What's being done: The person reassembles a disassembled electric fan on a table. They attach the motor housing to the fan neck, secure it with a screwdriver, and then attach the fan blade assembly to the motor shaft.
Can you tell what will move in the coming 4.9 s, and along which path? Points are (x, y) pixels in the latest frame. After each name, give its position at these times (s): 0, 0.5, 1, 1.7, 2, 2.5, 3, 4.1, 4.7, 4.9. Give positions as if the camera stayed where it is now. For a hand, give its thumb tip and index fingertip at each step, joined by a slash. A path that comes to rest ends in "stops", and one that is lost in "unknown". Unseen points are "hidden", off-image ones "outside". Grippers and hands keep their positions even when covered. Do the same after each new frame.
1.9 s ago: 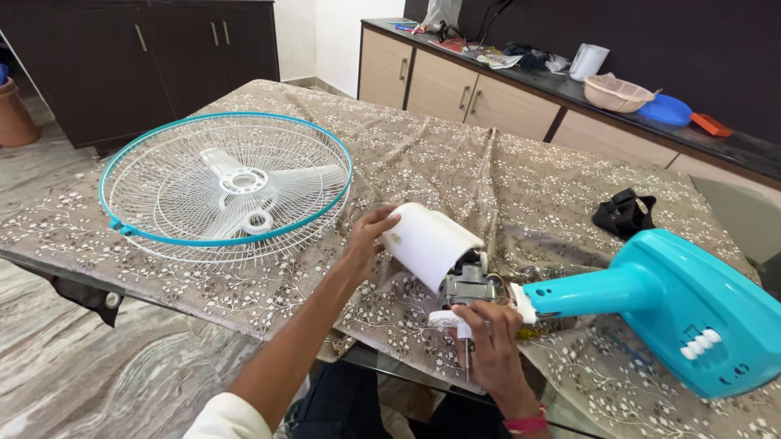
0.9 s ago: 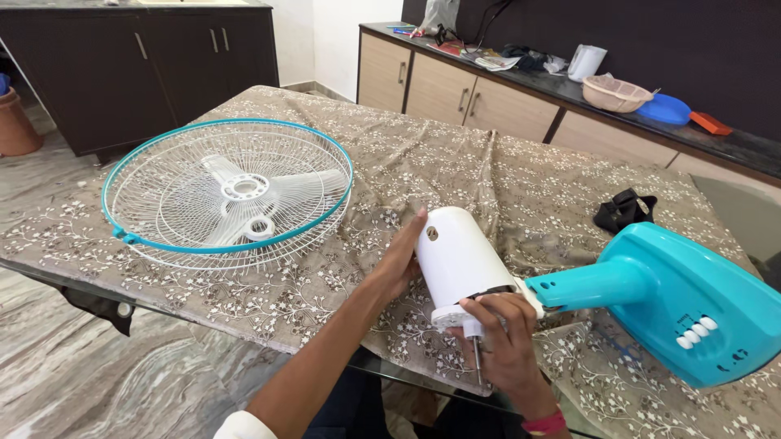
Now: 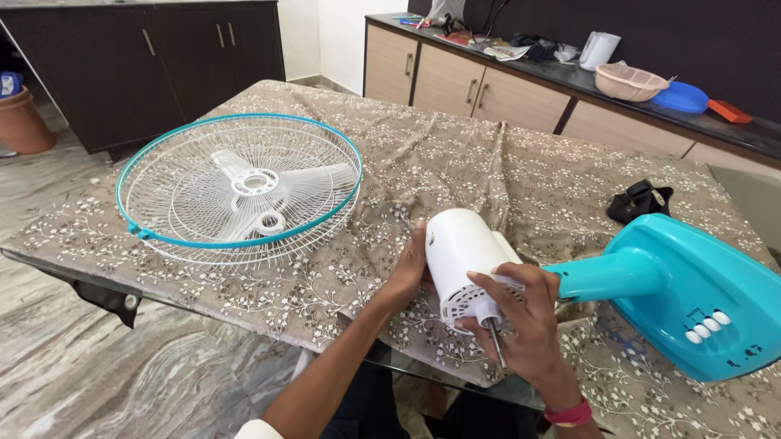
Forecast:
teal fan base with neck and motor: (642, 272) (628, 275) (629, 283) (632, 269) (617, 251) (611, 247) (607, 251) (617, 247) (632, 256) (634, 259)
white motor housing cover: (465, 252) (460, 254) (458, 262) (453, 267) (463, 281) (464, 291) (472, 288) (476, 287) stops
left hand: (417, 226)/(447, 241) (416, 244)/(458, 253) (416, 250)/(466, 256) (419, 254)/(463, 278) (419, 273)/(464, 304) (421, 289)/(456, 339) (493, 302)/(441, 232) (491, 314)/(453, 249) (483, 322)/(455, 243) (487, 326)/(465, 247)
right hand: (458, 325)/(475, 276) (444, 328)/(458, 278) (437, 332)/(477, 270) (465, 290)/(487, 225) (468, 262)/(467, 211) (449, 260)/(444, 220) (460, 248)/(444, 224) (593, 259)/(576, 251) (602, 265)/(591, 256) (597, 265)/(591, 257)

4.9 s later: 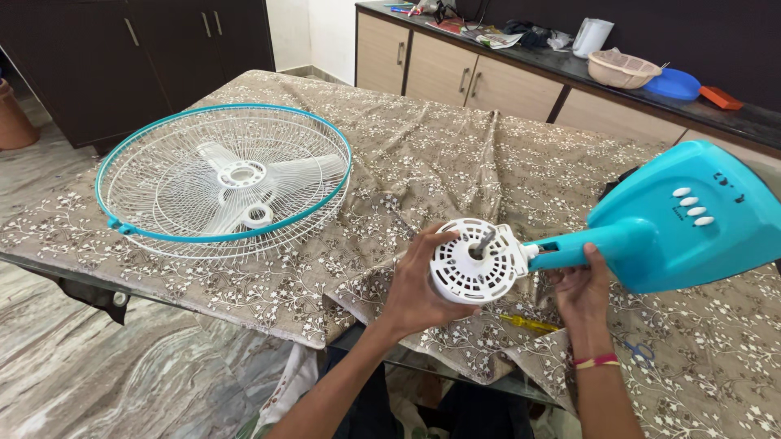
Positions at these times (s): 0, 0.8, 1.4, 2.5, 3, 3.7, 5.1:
teal fan base with neck and motor: (626, 241) (621, 247) (638, 260) (638, 259) (632, 257) (625, 258) (616, 255)
white motor housing cover: (470, 272) (468, 280) (479, 274) (466, 292) (471, 296) (461, 296) (460, 300)
left hand: (478, 311)/(455, 233) (486, 280)/(454, 221) (489, 304)/(455, 231) (468, 263)/(475, 229) (474, 256)/(485, 234) (458, 239)/(465, 233) (450, 240)/(465, 239)
right hand: (590, 249)/(584, 240) (590, 250)/(559, 273) (519, 244)/(513, 230) (531, 248)/(519, 235) (520, 244)/(513, 244) (511, 237)/(494, 236) (510, 242)/(497, 244)

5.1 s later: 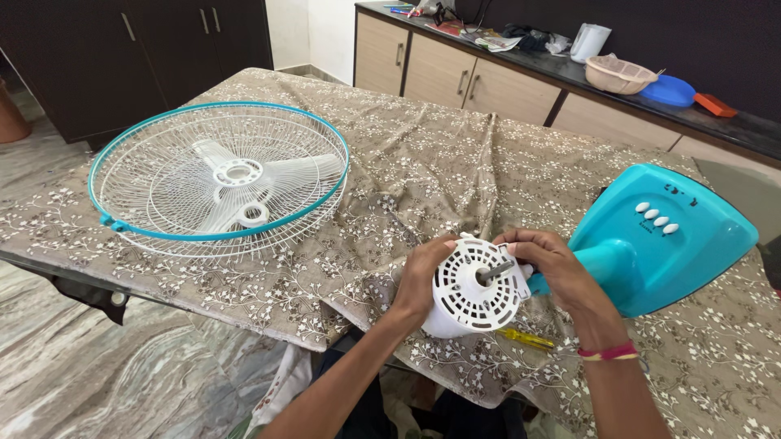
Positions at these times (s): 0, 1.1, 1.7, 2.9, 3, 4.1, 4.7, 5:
teal fan base with neck and motor: (615, 262) (621, 262) (635, 254) (614, 270) (612, 272) (599, 271) (597, 244) (599, 233)
white motor housing cover: (458, 305) (469, 305) (472, 264) (426, 247) (425, 249) (419, 262) (439, 273) (442, 278)
left hand: (449, 245)/(464, 243) (483, 322)/(446, 235) (494, 303)/(497, 245) (427, 296)/(436, 258) (425, 300)/(433, 258) (442, 250)/(410, 212) (434, 223)/(437, 249) (424, 227)/(432, 262)
right hand: (509, 247)/(495, 248) (524, 313)/(514, 266) (537, 284)/(539, 246) (477, 308)/(466, 252) (459, 302)/(463, 253) (452, 303)/(457, 282) (502, 237)/(505, 229) (498, 221)/(504, 223)

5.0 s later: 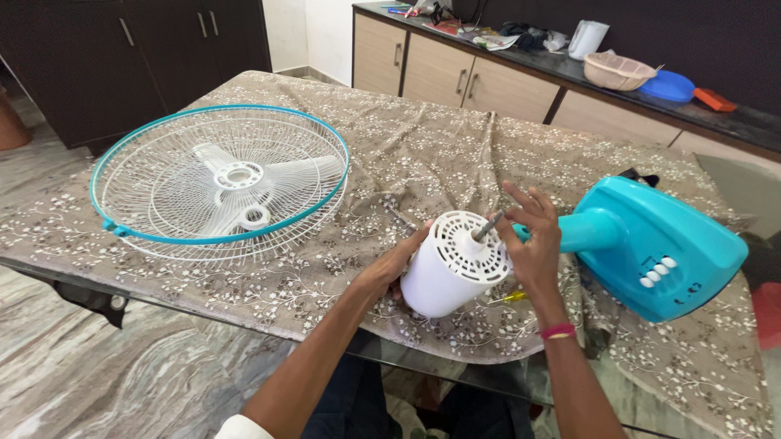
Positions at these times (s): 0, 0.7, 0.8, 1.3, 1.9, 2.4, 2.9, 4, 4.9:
teal fan base with neck and motor: (596, 229) (589, 226) (588, 228) (598, 245) (596, 246) (617, 290) (612, 288) stops
white motor housing cover: (442, 276) (454, 265) (452, 268) (434, 267) (424, 257) (430, 253) (424, 259) (421, 268) (418, 266)
left hand: (423, 225)/(431, 260) (465, 286)/(460, 226) (464, 287)/(463, 227) (440, 278)/(439, 237) (483, 257)/(429, 219) (457, 259)/(429, 219) (451, 286)/(418, 226) (435, 293)/(412, 247) (432, 284)/(406, 244)
right hand: (496, 218)/(502, 220) (504, 216)/(487, 210) (509, 244)/(496, 228) (472, 270)/(473, 236) (468, 254)/(464, 234) (462, 258)/(463, 235) (448, 286)/(457, 240) (468, 235)/(462, 229) (468, 239)/(457, 229)

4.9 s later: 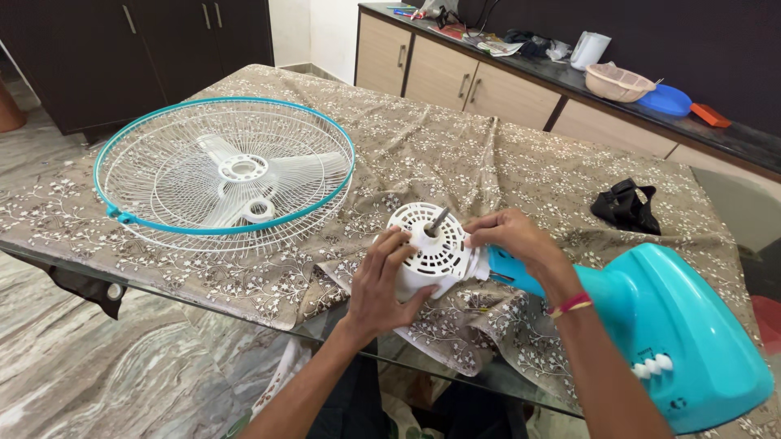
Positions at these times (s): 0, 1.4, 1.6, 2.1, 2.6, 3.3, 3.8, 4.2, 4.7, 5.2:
teal fan base with neck and motor: (613, 293) (623, 303) (629, 304) (632, 302) (625, 295) (614, 293) (612, 219) (582, 236) (591, 244) (593, 246)
white motor housing cover: (422, 268) (424, 268) (430, 269) (440, 259) (435, 250) (427, 254) (409, 243) (432, 256) (433, 261) (434, 263)
yellow screwdriver: hidden hidden hidden hidden (574, 386) (594, 333) (584, 286) (559, 266) (527, 239) (483, 225)
left hand: (436, 287)/(412, 247) (437, 295)/(408, 219) (440, 300)/(409, 214) (450, 287)/(420, 207) (446, 277)/(416, 201) (438, 291)/(407, 211) (429, 271)/(383, 209) (450, 284)/(411, 230) (446, 291)/(408, 226) (450, 293)/(406, 226)
right hand: (472, 243)/(462, 233) (497, 343)/(494, 324) (511, 342)/(511, 339) (551, 398)/(548, 386) (560, 403)/(549, 389) (593, 292)/(586, 304) (585, 221)/(591, 240) (575, 232)/(554, 260) (489, 235)/(491, 225) (449, 229)/(468, 242)

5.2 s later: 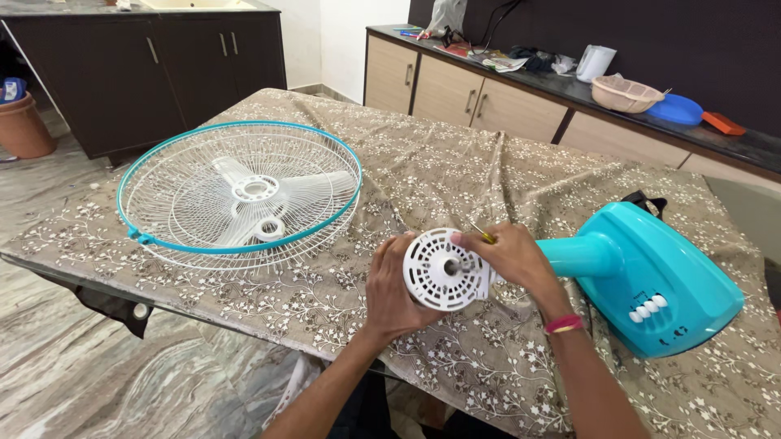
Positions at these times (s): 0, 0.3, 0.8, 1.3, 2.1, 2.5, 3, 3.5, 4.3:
teal fan base with neck and motor: (598, 256) (594, 253) (595, 249) (592, 246) (595, 248) (594, 251) (587, 259) (619, 291) (587, 278)
white motor housing cover: (439, 274) (433, 265) (428, 266) (426, 263) (433, 259) (429, 264) (432, 275) (444, 293) (419, 246)
yellow screwdriver: (486, 237) (484, 227) (486, 229) (467, 227) (526, 244) (539, 264) (531, 288) (554, 323) (514, 295)
left hand: (456, 304)/(411, 238) (424, 286)/(409, 231) (414, 246)/(405, 233) (414, 235)/(407, 238) (417, 238)/(407, 237) (420, 264)/(398, 244) (440, 308)/(393, 259) (462, 337)/(405, 265) (407, 275)/(391, 221)
right hand: (454, 240)/(473, 253) (453, 230)/(486, 258) (461, 242)/(471, 234) (427, 252)/(477, 208) (494, 277)/(493, 218) (527, 272)/(524, 234) (530, 298)/(511, 255) (554, 327)/(535, 277) (520, 300)/(500, 254)

